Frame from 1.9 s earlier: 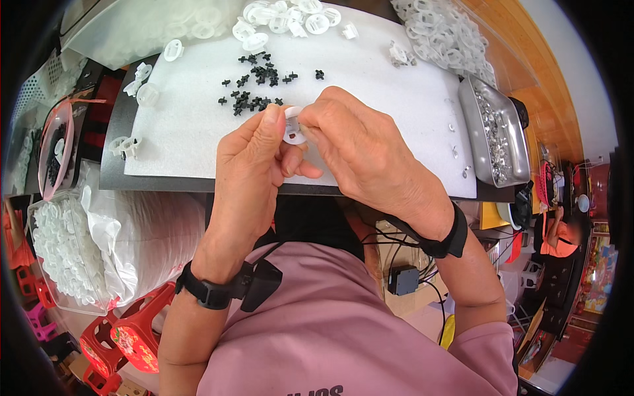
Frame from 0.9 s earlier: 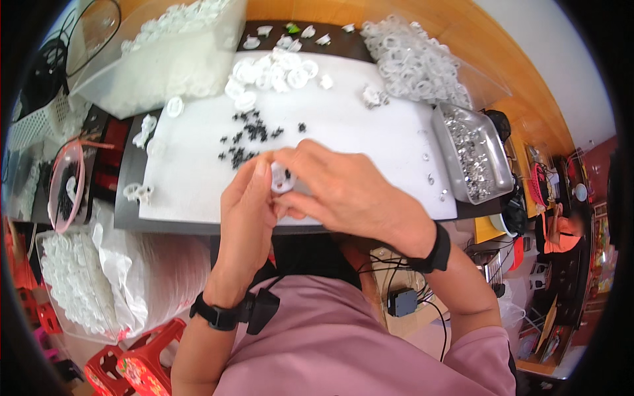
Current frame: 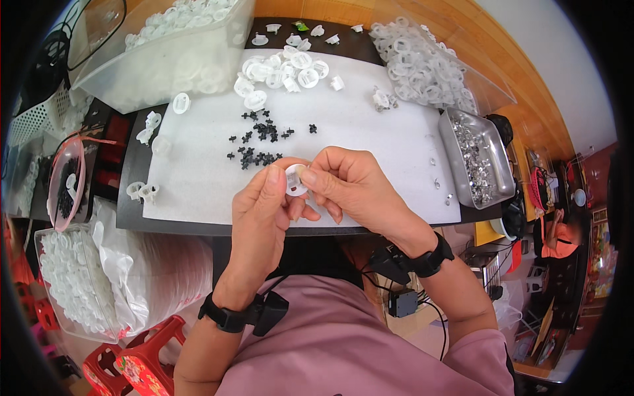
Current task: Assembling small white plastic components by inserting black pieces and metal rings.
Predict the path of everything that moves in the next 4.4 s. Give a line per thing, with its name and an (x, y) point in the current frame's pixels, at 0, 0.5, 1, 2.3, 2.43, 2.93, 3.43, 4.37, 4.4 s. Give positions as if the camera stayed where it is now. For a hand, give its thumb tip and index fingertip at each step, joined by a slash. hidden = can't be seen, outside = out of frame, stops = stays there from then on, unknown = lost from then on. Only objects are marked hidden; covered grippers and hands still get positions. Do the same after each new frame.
white round plastic housing: (295, 180) (291, 175) (292, 175) (303, 184) (335, 147) hidden hidden hidden hidden
left hand: (275, 166)/(308, 164) (268, 161)/(300, 158) (272, 162)/(303, 161) (285, 169)/(300, 156) (287, 171)/(302, 158) (322, 200)/(340, 186) outside (289, 144)/(303, 145) (287, 142)/(301, 144)
right hand: (305, 170)/(312, 188) (306, 172)/(308, 188) (305, 171)/(308, 187) (296, 199)/(301, 169) (330, 158)/(338, 130) (415, 63)/(417, 54) (346, 100)/(344, 84) (326, 177)/(315, 157) (327, 179)/(313, 158)

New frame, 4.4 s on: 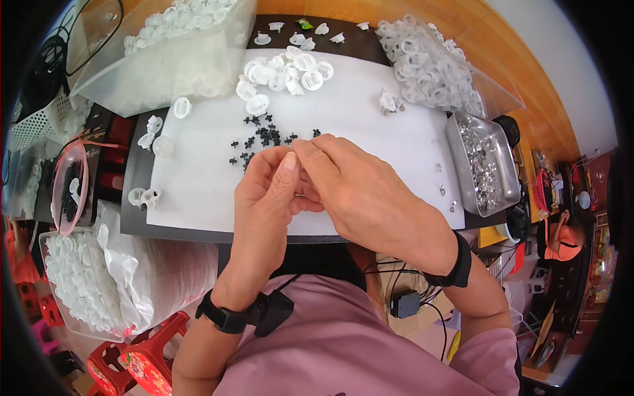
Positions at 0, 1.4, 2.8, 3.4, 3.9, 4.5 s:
white round plastic housing: hidden (295, 185) (274, 175) (265, 181) (269, 177) (269, 177)
white round plastic housing: (387, 101) hidden hidden hidden (375, 95) (359, 106)
left hand: (288, 152)/(303, 152) (271, 163)/(303, 156) (248, 162)/(286, 168) (238, 169)/(279, 171) (244, 167)/(283, 168) (242, 166)/(283, 168)
right hand: (330, 189)/(316, 167) (313, 185)/(299, 167) (346, 132)/(337, 122) (377, 100)/(367, 88) (383, 107)/(377, 93) (402, 110)/(398, 106)

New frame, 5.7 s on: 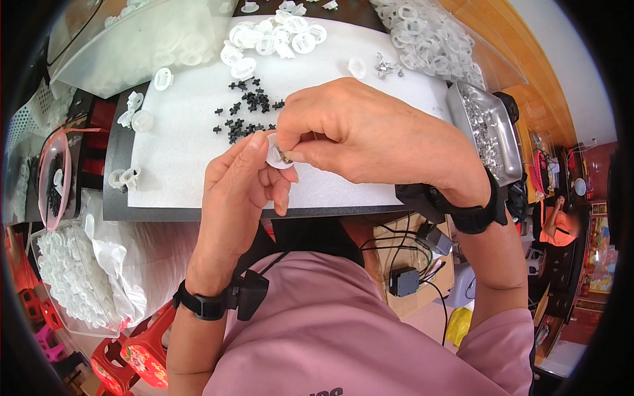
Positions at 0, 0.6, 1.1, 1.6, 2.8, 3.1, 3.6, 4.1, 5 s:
left hand: (255, 135)/(290, 139) (251, 133)/(286, 144) (250, 132)/(289, 139) (248, 131)/(282, 153) (248, 131)/(286, 144) (256, 133)/(295, 143) (256, 134)/(294, 144) (261, 135)/(290, 131) (266, 129)/(296, 145)
right hand: (310, 145)/(311, 150) (302, 139)/(300, 140) (304, 151)/(296, 147) (291, 147)/(286, 145) (306, 167)/(294, 155) (306, 161)/(304, 155) (300, 157)/(305, 150) (293, 142)/(297, 149) (306, 150)/(307, 147)

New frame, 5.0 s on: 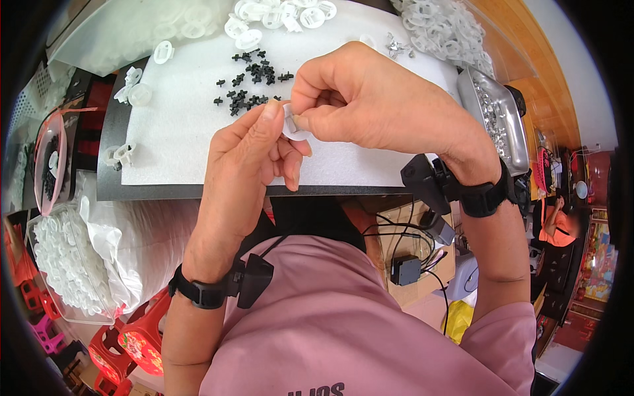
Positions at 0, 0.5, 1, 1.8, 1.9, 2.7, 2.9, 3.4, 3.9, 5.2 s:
white round plastic housing: (293, 123) (286, 118) (285, 120) (283, 121) (282, 120) (296, 145) (296, 145) (292, 145) (289, 138) (279, 129)
small metal insert: (295, 122) (285, 120) hidden hidden hidden (296, 150) (296, 151) (291, 150) (288, 142) (278, 132)
small black cross-shaped piece: hidden hidden hidden hidden hidden hidden (317, 88) (327, 95) (330, 98) (308, 108)
left hand: (271, 98)/(302, 118) (261, 97)/(296, 119) (264, 101)/(301, 108) (266, 101)/(295, 103) (266, 102)/(294, 103) (274, 120)/(309, 139) (272, 119)/(310, 140) (268, 120)/(306, 139) (265, 115)/(304, 134) (253, 101)/(298, 123)
right hand: (313, 122)/(313, 121) (303, 120)/(308, 127) (299, 124)/(302, 132) (290, 125)/(293, 128) (289, 126)/(293, 128) (311, 81)/(296, 80) (332, 85)/(326, 83) (352, 91)/(342, 91) (353, 97)/(338, 94) (317, 103)/(321, 115)

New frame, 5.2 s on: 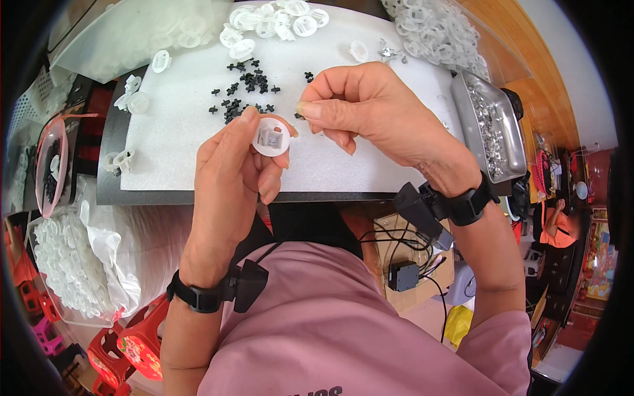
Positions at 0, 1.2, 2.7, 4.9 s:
small black cross-shaped piece: (299, 116) (256, 130) (253, 129) (263, 134)
left hand: (246, 109)/(290, 130) (239, 97)/(268, 134) (241, 98)/(273, 127) (245, 104)/(280, 131)
right hand: (308, 111)/(312, 122) (273, 120)/(278, 114) (259, 135)/(268, 124) (281, 142)/(291, 132)

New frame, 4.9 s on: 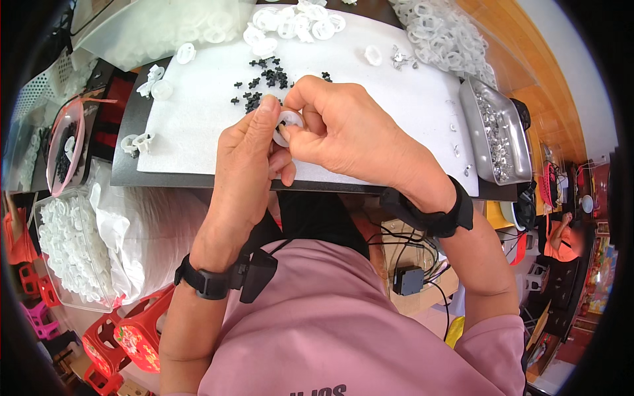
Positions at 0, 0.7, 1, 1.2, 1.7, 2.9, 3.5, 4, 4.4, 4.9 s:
white round plastic housing: (287, 128) (287, 129) (280, 126) (283, 127) (282, 118) (282, 121) (285, 130) (289, 133) (281, 128) (354, 86)
small black cross-shaped piece: (281, 125) (281, 127) (275, 121) (277, 121) (276, 117) (276, 117) (280, 124) (283, 130) (309, 111) (347, 86)
left hand: (267, 95)/(297, 124) (265, 94)/(296, 123) (263, 92)/(285, 124) (265, 92)/(287, 125) (260, 89)/(288, 114) (256, 90)/(291, 114) (265, 94)/(290, 127) (274, 93)/(297, 131) (262, 102)/(295, 103) (274, 103)/(302, 108)
right hand: (299, 132)/(307, 125) (295, 126)/(301, 113) (289, 120)/(299, 122) (286, 116)/(301, 121) (295, 120)/(299, 115) (293, 108)/(305, 105) (291, 120)/(310, 117) (294, 129)/(312, 122) (283, 150)/(284, 116) (361, 107)/(369, 83)

